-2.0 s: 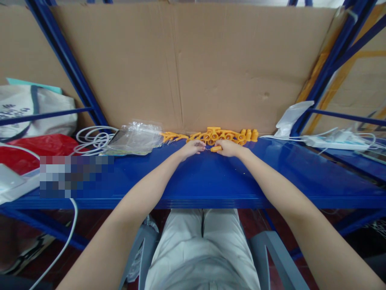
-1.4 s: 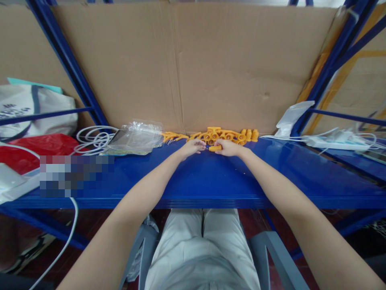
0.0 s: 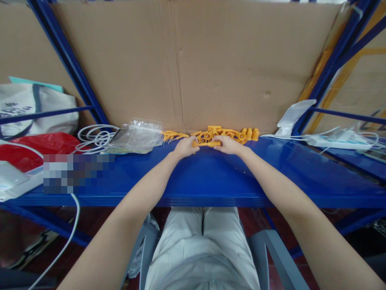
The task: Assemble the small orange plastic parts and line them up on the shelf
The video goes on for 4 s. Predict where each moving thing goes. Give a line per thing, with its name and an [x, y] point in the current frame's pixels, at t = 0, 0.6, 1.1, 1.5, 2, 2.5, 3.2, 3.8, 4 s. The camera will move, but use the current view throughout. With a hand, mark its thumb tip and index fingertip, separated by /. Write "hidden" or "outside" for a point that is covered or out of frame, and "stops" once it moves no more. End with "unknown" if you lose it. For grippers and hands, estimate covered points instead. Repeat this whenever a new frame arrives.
orange plastic sleeve: [214, 144] [213, 143] [213, 142] [212, 141] [213, 141] [213, 140] [219, 123] hidden hidden
orange T-handle corkscrew: [198, 144] [197, 143] [198, 142] [197, 142] [197, 142] [198, 141] [207, 121] [203, 126] [207, 126]
left hand: [196, 148]/[197, 143] [195, 148]/[196, 141] [196, 147]/[197, 140] [196, 146]/[197, 140] [195, 146]/[197, 139] [195, 145]/[196, 139] [181, 139]/[181, 132] [177, 145]/[179, 143] [178, 145]/[181, 145]
right hand: [215, 147]/[210, 145] [215, 147]/[213, 140] [214, 135]/[218, 142] [213, 142]/[216, 142] [213, 133]/[217, 145] [215, 133]/[217, 143] [218, 122]/[222, 122] [205, 129]/[202, 126] [203, 132]/[201, 130]

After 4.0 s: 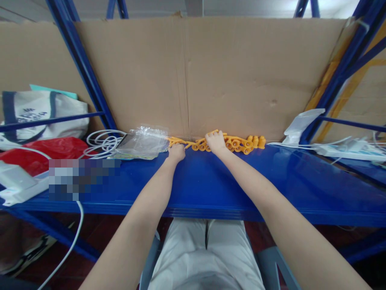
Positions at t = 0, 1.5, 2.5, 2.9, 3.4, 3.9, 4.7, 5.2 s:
orange plastic sleeve: [262, 143] hidden [262, 142] [271, 133] [256, 128] [224, 153] [219, 151] [219, 150]
orange T-handle corkscrew: hidden [184, 143] [188, 155] [190, 155] [199, 155] [202, 153] stops
left hand: [183, 151]/[186, 151] [187, 143]/[188, 144] [193, 148]/[187, 153] [196, 153]/[187, 156] [201, 159]/[199, 159] [204, 157]/[201, 156] [205, 154]/[203, 153] [205, 153]/[204, 151]
right hand: [208, 139]/[206, 137] [252, 130]/[249, 124] [258, 149]/[255, 144] [263, 138]/[265, 134] [250, 131]/[258, 127] [228, 156]/[224, 151] [220, 154]/[216, 148] [218, 147]/[222, 148]

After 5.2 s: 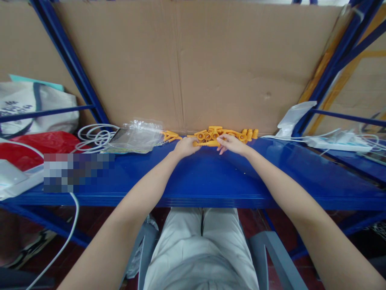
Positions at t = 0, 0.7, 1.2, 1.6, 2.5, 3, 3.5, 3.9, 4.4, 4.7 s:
orange plastic sleeve: [213, 143] [212, 143] [212, 143] [214, 142] [213, 141] [236, 125] [238, 131] stops
orange T-handle corkscrew: [198, 144] [197, 143] [197, 143] [198, 142] [198, 141] [222, 118] [228, 130] stops
left hand: [200, 146]/[199, 144] [199, 145]/[198, 141] [198, 145]/[198, 141] [199, 144]/[198, 140] [198, 143]/[197, 139] [191, 136]/[188, 124] [181, 145]/[180, 139] [179, 145]/[178, 140] [175, 144]/[170, 139] [172, 144]/[167, 138]
right hand: [213, 140]/[216, 141] [212, 139]/[217, 145] [211, 143]/[217, 146] [214, 133]/[219, 148] [214, 137]/[216, 143] [231, 125]/[235, 122] [235, 136]/[233, 131] [234, 139]/[231, 132] stops

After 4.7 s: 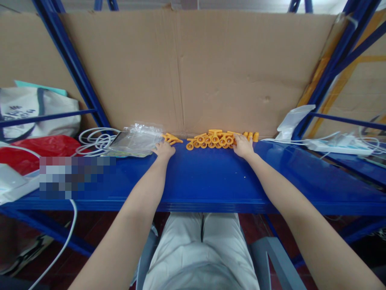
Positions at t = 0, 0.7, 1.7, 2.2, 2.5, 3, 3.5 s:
orange T-handle corkscrew: hidden hidden [168, 150] [182, 156] stops
left hand: [172, 147]/[168, 142] [167, 142]/[170, 140] [188, 146]/[188, 148] [188, 145]/[187, 148] [172, 147]/[168, 146] [168, 146]/[168, 143] [163, 144]/[160, 142]

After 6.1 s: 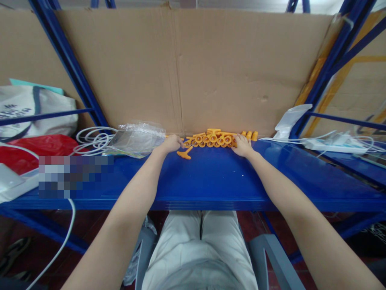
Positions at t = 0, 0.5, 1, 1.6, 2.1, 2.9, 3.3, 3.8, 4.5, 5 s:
orange T-handle corkscrew: [185, 154] [192, 159] [197, 157] [199, 155] [201, 154] [196, 158] [206, 158] [203, 156] [211, 144] [212, 144]
orange T-handle corkscrew: [183, 144] [188, 144] [192, 145] [195, 147] [198, 146] [202, 150] [194, 159] [194, 159] [198, 162] [202, 163]
left hand: [177, 147]/[183, 149] [182, 148]/[190, 150] [186, 147]/[196, 149] [189, 147]/[198, 151] [193, 147]/[200, 153] [199, 151]/[204, 157] [198, 151]/[203, 158] [198, 151]/[201, 157] [204, 149]/[204, 157] [205, 151]/[206, 158]
right hand: [232, 146]/[231, 136] [235, 138]/[234, 130] [211, 147]/[205, 145] [213, 147]/[207, 146] [217, 148]/[213, 148] [213, 150]/[217, 155] [215, 146]/[218, 150] [213, 145]/[217, 146] [213, 140]/[220, 148] [215, 141]/[216, 147]

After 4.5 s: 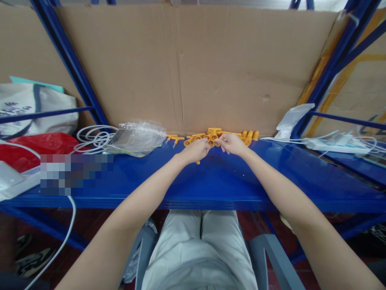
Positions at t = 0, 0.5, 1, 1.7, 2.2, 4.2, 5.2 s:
orange T-handle corkscrew: [198, 161] [202, 162] [203, 162] [202, 161] [204, 162] [179, 138] hidden
left hand: [205, 149]/[205, 157] [205, 150]/[207, 157] [204, 153]/[208, 158] [207, 156]/[209, 157] [204, 160]/[207, 165] [181, 133]/[182, 129] [202, 141]/[204, 141]
right hand: [213, 139]/[221, 147] [216, 140]/[216, 146] [218, 143]/[216, 147] [211, 142]/[212, 145] [220, 139]/[221, 144] [222, 141]/[224, 146] [216, 132]/[222, 138]

